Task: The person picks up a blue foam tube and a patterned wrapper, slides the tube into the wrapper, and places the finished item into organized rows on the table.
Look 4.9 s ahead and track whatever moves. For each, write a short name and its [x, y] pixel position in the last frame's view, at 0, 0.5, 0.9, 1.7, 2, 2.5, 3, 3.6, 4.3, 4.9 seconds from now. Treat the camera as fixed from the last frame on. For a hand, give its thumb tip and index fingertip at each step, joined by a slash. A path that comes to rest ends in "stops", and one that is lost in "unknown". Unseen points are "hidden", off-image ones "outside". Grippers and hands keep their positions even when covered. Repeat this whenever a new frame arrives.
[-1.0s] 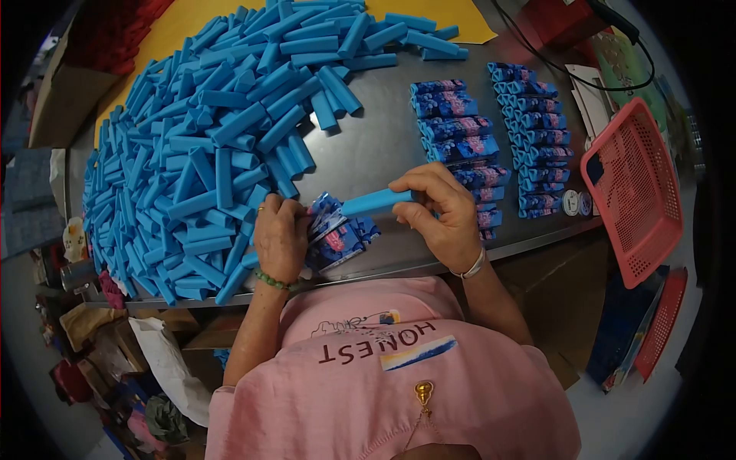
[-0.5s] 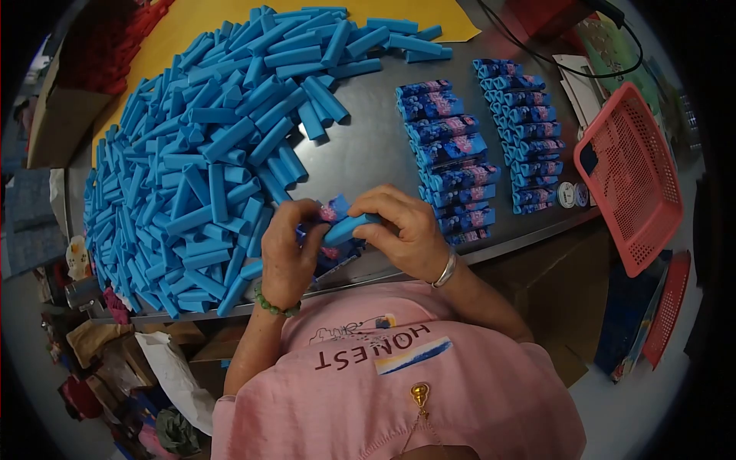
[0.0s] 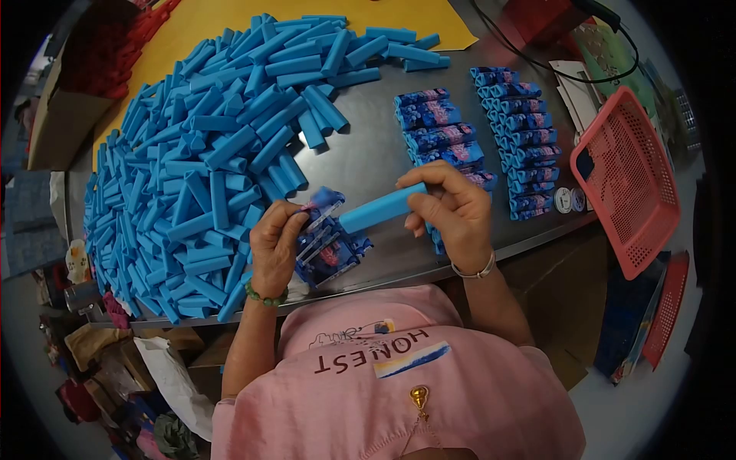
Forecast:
blue foam tube: [383, 207] [380, 200] [355, 215] hidden hidden hidden hidden hidden hidden hidden
blue and pink patterned wrapper: [319, 207] [340, 216] [345, 220] [419, 98] [420, 84] [418, 81] [415, 82] [413, 84] stops
blue foam tube: [422, 44] [422, 44] [422, 44] [422, 44] [422, 44] [422, 44] [422, 44] [422, 44] [381, 53] [323, 169]
bunch of blue foam tubes: [385, 49] [385, 49] [385, 49] [385, 49] [385, 49] [398, 50] [401, 49] [328, 54] [231, 117] [221, 154]
left hand: [303, 216]/[306, 219] [333, 232]/[334, 212] [347, 237]/[344, 210] [332, 172]/[324, 138] [370, 79]/[374, 51] [412, 65]/[420, 39] [413, 55]/[418, 36] [329, 49]/[336, 48] [208, 143]/[222, 119] [312, 200]/[302, 160]
right hand: [404, 204]/[400, 186] [399, 191]/[395, 178] [380, 197]/[363, 193] [437, 102]/[437, 93] [428, 77]/[431, 73] [428, 84]/[426, 77] [426, 84]/[426, 80] [427, 84]/[425, 80] [399, 45]/[389, 37] [318, 197]/[307, 178]

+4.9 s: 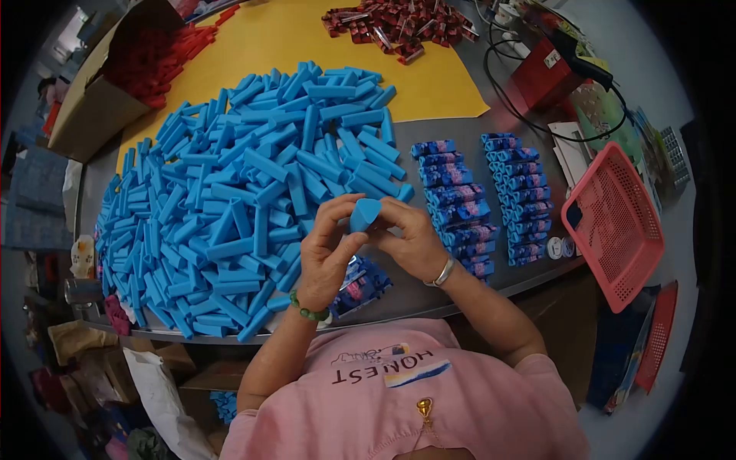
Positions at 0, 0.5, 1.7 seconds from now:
blue foam tube: [365, 214] [375, 277] [384, 291]
left hand: [365, 236]/[361, 204] [352, 279]/[356, 262] [327, 272]/[321, 262]
right hand: [366, 235]/[359, 218] [379, 285]/[376, 267] [398, 291]/[399, 278]

